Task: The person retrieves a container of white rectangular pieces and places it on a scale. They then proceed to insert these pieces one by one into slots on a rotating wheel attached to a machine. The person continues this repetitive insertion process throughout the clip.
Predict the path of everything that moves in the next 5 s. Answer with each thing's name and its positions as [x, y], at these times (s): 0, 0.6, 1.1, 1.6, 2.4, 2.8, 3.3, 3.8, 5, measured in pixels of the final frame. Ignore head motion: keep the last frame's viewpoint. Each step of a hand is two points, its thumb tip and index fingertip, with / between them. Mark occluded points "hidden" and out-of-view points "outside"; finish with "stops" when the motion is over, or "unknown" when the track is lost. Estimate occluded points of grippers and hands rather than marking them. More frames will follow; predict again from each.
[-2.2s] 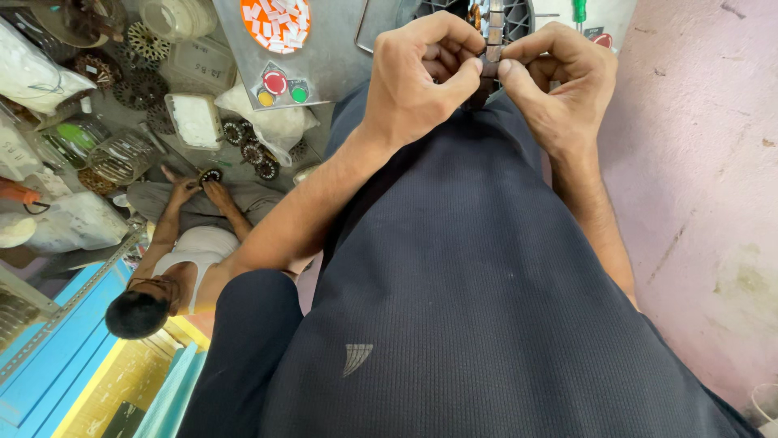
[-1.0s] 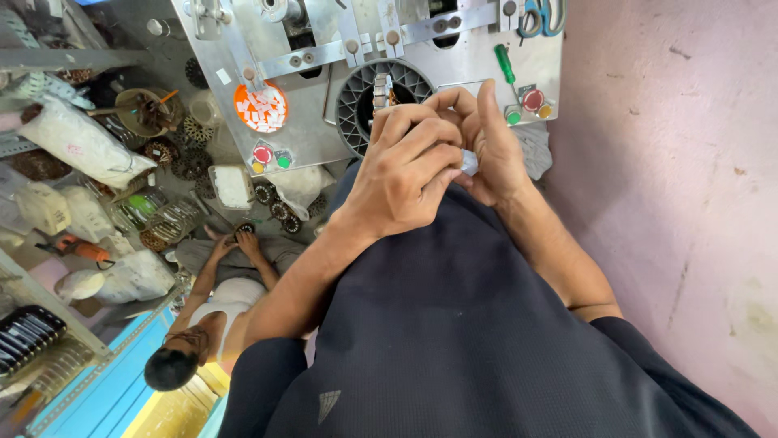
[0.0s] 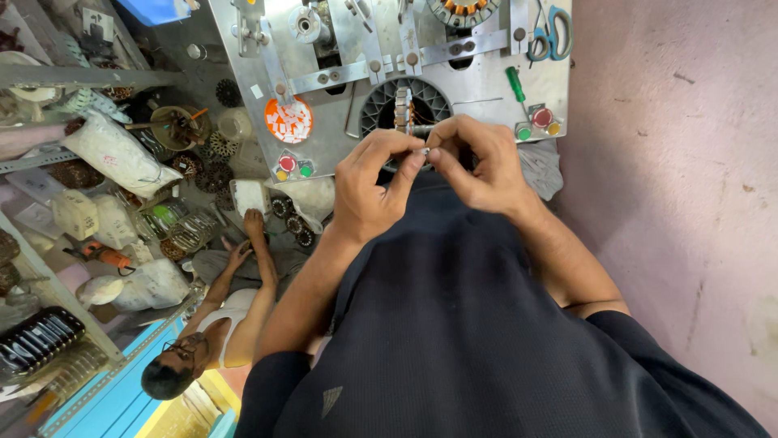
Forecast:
copper-wound stator wheel with metal shaft: [404, 114] [404, 114] [404, 114] [404, 114] [388, 122] [390, 121] [394, 126] [388, 112] [371, 105]
small white rectangular insulation piece: [424, 151] [405, 144] [407, 160] [418, 132] [413, 118] [404, 115] [402, 113] [412, 123] hidden
left hand: [419, 150]/[415, 140] [393, 148]/[393, 136] [396, 166]/[396, 161] [401, 171]/[396, 115] [401, 175]/[366, 65] [407, 157]/[381, 73] [420, 158]/[397, 73] [406, 154]/[382, 95] [385, 125]/[382, 109]
right hand: [434, 153]/[438, 144] [416, 148]/[422, 142] [412, 166]/[418, 159] [424, 139]/[426, 121] [418, 123]/[423, 111] [414, 122]/[417, 110] [415, 120]/[410, 116] [416, 126]/[421, 114] [427, 106]/[419, 111]

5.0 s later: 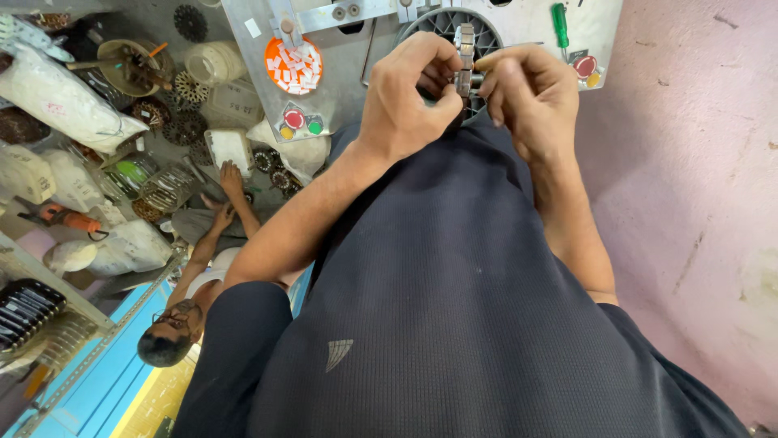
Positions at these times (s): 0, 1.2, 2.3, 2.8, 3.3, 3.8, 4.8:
copper-wound stator wheel with metal shaft: [464, 63] [513, 86] [513, 86] [513, 86] [479, 86] [486, 62] [457, 59]
small white rectangular insulation piece: hidden [524, 66] [532, 71] [515, 90] [484, 84] [454, 93] [445, 88]
left hand: [451, 83]/[451, 64] [510, 61]/[521, 52] [527, 78]/[529, 64] [506, 95]/[508, 92] [443, 74]/[438, 43] [447, 83]/[434, 52] [423, 88]/[425, 78]
right hand: [507, 61]/[488, 66] [528, 70]/[543, 64] [537, 79]/[547, 69] [516, 92]/[527, 72] [495, 89]/[499, 73] [459, 102]/[461, 92] [456, 87]/[457, 81]

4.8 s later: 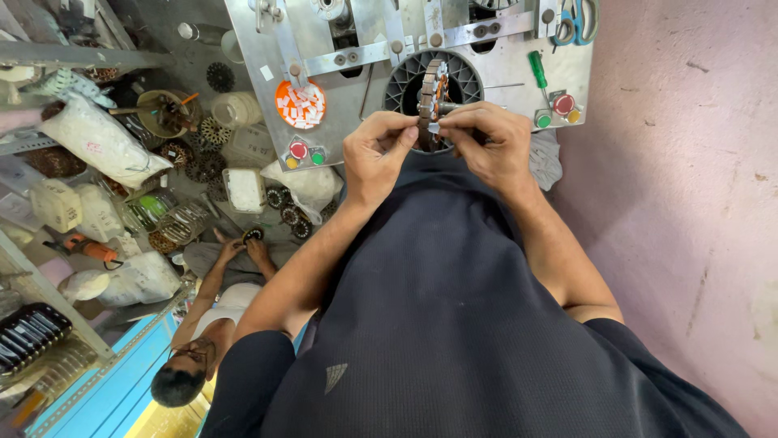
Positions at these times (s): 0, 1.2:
copper-wound stator wheel with metal shaft: [433, 101] [406, 113]
left hand: [415, 127]/[416, 119] [388, 122]/[382, 120]
right hand: [444, 126]/[444, 121] [454, 120]/[463, 102]

